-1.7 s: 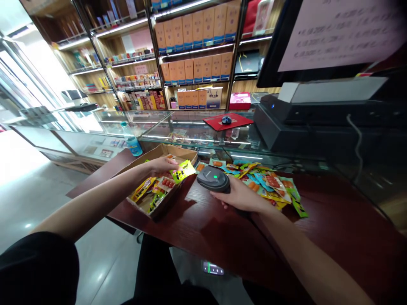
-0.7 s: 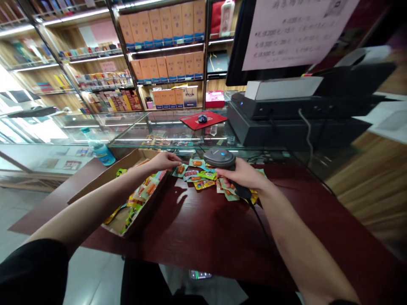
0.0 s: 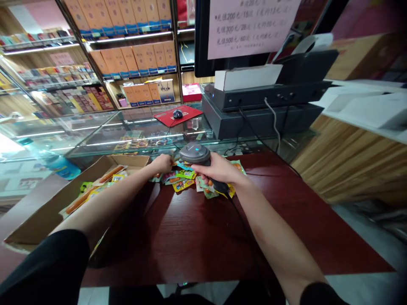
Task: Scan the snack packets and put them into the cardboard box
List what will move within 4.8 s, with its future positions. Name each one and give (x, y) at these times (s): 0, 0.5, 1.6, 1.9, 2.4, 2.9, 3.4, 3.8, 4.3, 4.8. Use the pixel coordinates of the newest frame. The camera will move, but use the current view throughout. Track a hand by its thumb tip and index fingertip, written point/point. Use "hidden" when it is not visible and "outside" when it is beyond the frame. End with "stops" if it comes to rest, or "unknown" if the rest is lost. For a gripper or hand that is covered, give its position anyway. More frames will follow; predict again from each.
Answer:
black handheld barcode scanner: (195, 154) (175, 171) (139, 205) (119, 208) (180, 197) (189, 208) (173, 207) (175, 204) (168, 204) (159, 195)
green snack packet: (159, 175) (143, 171) (87, 195) hidden hidden hidden hidden hidden hidden hidden
green snack packet: hidden hidden hidden hidden hidden (163, 182) (158, 179) (161, 171) (156, 170) (96, 172)
left hand: (170, 169)/(172, 166) (143, 175)/(145, 169) (90, 194)/(90, 189) (21, 203)/(29, 198) (151, 188)/(154, 177) (160, 189)/(161, 181) (158, 177)/(159, 174) (160, 177)/(158, 168) (156, 174)/(152, 166) (95, 161)/(96, 156)
right hand: (190, 168)/(197, 171) (172, 189)/(176, 186) (130, 229)/(142, 222) (113, 230)/(124, 227) (170, 213)/(177, 215) (180, 225)/(186, 227) (162, 225)/(171, 218) (165, 220)/(173, 220) (158, 220)/(166, 221) (151, 210)/(161, 213)

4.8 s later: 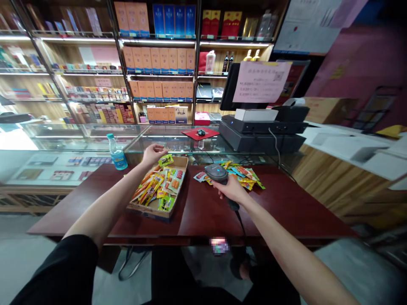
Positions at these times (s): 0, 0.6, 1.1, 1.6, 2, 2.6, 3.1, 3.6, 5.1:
black handheld barcode scanner: (216, 174) (225, 176) (221, 180) (224, 180) (221, 179) (221, 180) (222, 178) (220, 173) (233, 174)
blue snack packet: hidden hidden (202, 177) (210, 170) (210, 164) (205, 166) (206, 170) (200, 159) hidden
left hand: (170, 152)/(166, 150) (200, 184)/(203, 177) (201, 180)/(201, 175) (208, 172)/(205, 169) (208, 169)/(203, 167) (210, 171)/(205, 167) (208, 172)/(204, 168) (201, 163)/(197, 159) (215, 179)/(213, 175)
right hand: (211, 182)/(216, 186) (219, 185)/(221, 186) (215, 188)/(218, 187) (218, 189)/(221, 190) (216, 189)/(219, 189) (217, 189)/(219, 189) (216, 187)/(220, 191) (213, 181)/(215, 177) (227, 181)/(229, 181)

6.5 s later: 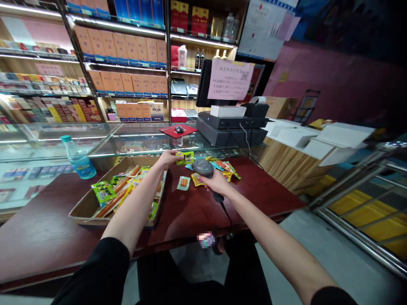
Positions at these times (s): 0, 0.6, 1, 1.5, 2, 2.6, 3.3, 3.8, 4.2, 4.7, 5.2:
black handheld barcode scanner: (203, 168) (184, 170) (207, 169) (221, 177) (217, 177) (217, 176) (189, 172) (209, 172) (226, 177) (223, 180) (219, 179)
yellow snack packet: (198, 180) (198, 180) (198, 180) (198, 180) (200, 177) (202, 174) (130, 167) hidden hidden hidden hidden
green snack packet with orange picture: (184, 183) (184, 183) (184, 183) (184, 183) (184, 183) (184, 183) (184, 183) (184, 183) (190, 184) (197, 174) (197, 176)
left hand: (186, 159)/(182, 155) (133, 161)/(129, 160) (185, 166)/(181, 164) (198, 183)/(194, 177) unknown
right hand: (199, 177)/(200, 178) (182, 180)/(185, 181) (202, 179)/(205, 180) (217, 187)/(220, 187) (214, 186)/(216, 187) (214, 185)/(216, 186) (187, 182)/(191, 184) (206, 182)/(208, 183) (222, 185)/(224, 186) (220, 188)/(221, 188) (217, 190)/(218, 189)

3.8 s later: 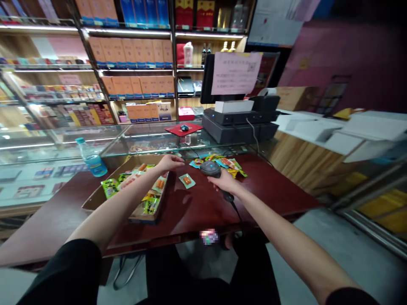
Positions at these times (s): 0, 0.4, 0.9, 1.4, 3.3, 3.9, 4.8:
black handheld barcode scanner: (211, 169) (228, 174) (225, 177) (221, 176) (191, 175) (221, 175) (231, 178)
green snack packet with orange picture: (187, 180) (193, 181) (199, 171) (200, 173) hidden hidden hidden
left hand: (186, 165)/(183, 163) (195, 192)/(192, 184) (202, 173)/(197, 170) (203, 174)/(199, 170) unknown
right hand: (207, 179)/(210, 180) (224, 183)/(227, 184) (222, 186)/(223, 185) (219, 187)/(220, 186) (190, 185)/(194, 185) (220, 185)/(222, 185) (228, 188)/(231, 188)

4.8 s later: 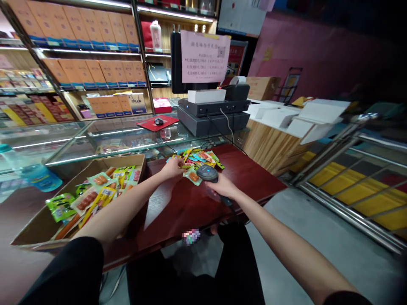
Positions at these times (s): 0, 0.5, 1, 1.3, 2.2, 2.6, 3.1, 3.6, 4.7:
black handheld barcode scanner: (207, 174) (189, 175) (190, 175) (187, 174) (190, 173) (211, 175) (210, 176) (198, 174) (194, 173)
green snack packet: (182, 165) (172, 169) (171, 168) (165, 162) hidden hidden hidden hidden hidden
green snack packet with orange picture: (193, 177) (193, 177) (193, 177) (193, 177) (193, 177) (193, 177) (192, 180) (174, 162) (162, 157)
left hand: (185, 172)/(185, 168) (172, 169)/(167, 167) (171, 168)/(166, 166) (164, 160)/(158, 160) (152, 159)/(148, 159) (192, 177)/(194, 170) (185, 185)/(190, 180) (176, 162)/(173, 161) (164, 158)/(160, 155)
right hand: (205, 184)/(208, 184) (188, 186)/(191, 187) (188, 185)/(191, 187) (186, 186)/(189, 187) (189, 184)/(192, 184) (209, 185)/(212, 186) (208, 187)/(210, 187) (197, 186)/(199, 186) (193, 185)/(195, 184)

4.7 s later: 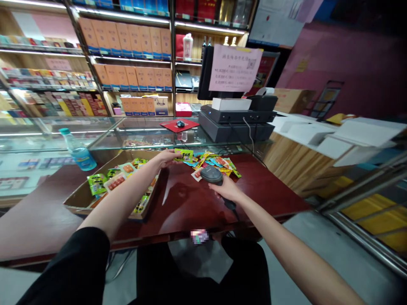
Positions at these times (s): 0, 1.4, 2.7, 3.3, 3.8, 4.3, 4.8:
black handheld barcode scanner: (212, 175) (220, 174) (214, 179) stops
yellow and red snack packet: (198, 174) (200, 172) (197, 171) (195, 165) (195, 163) (195, 166) (187, 158)
left hand: (184, 157)/(181, 154) (196, 179)/(199, 171) (198, 170)/(196, 168) (195, 164)/(195, 163) (198, 165)/(194, 162) (200, 166)/(197, 162) (189, 160)/(185, 155)
right hand: (209, 186)/(211, 186) (217, 184)/(219, 183) (212, 188)/(214, 188) stops

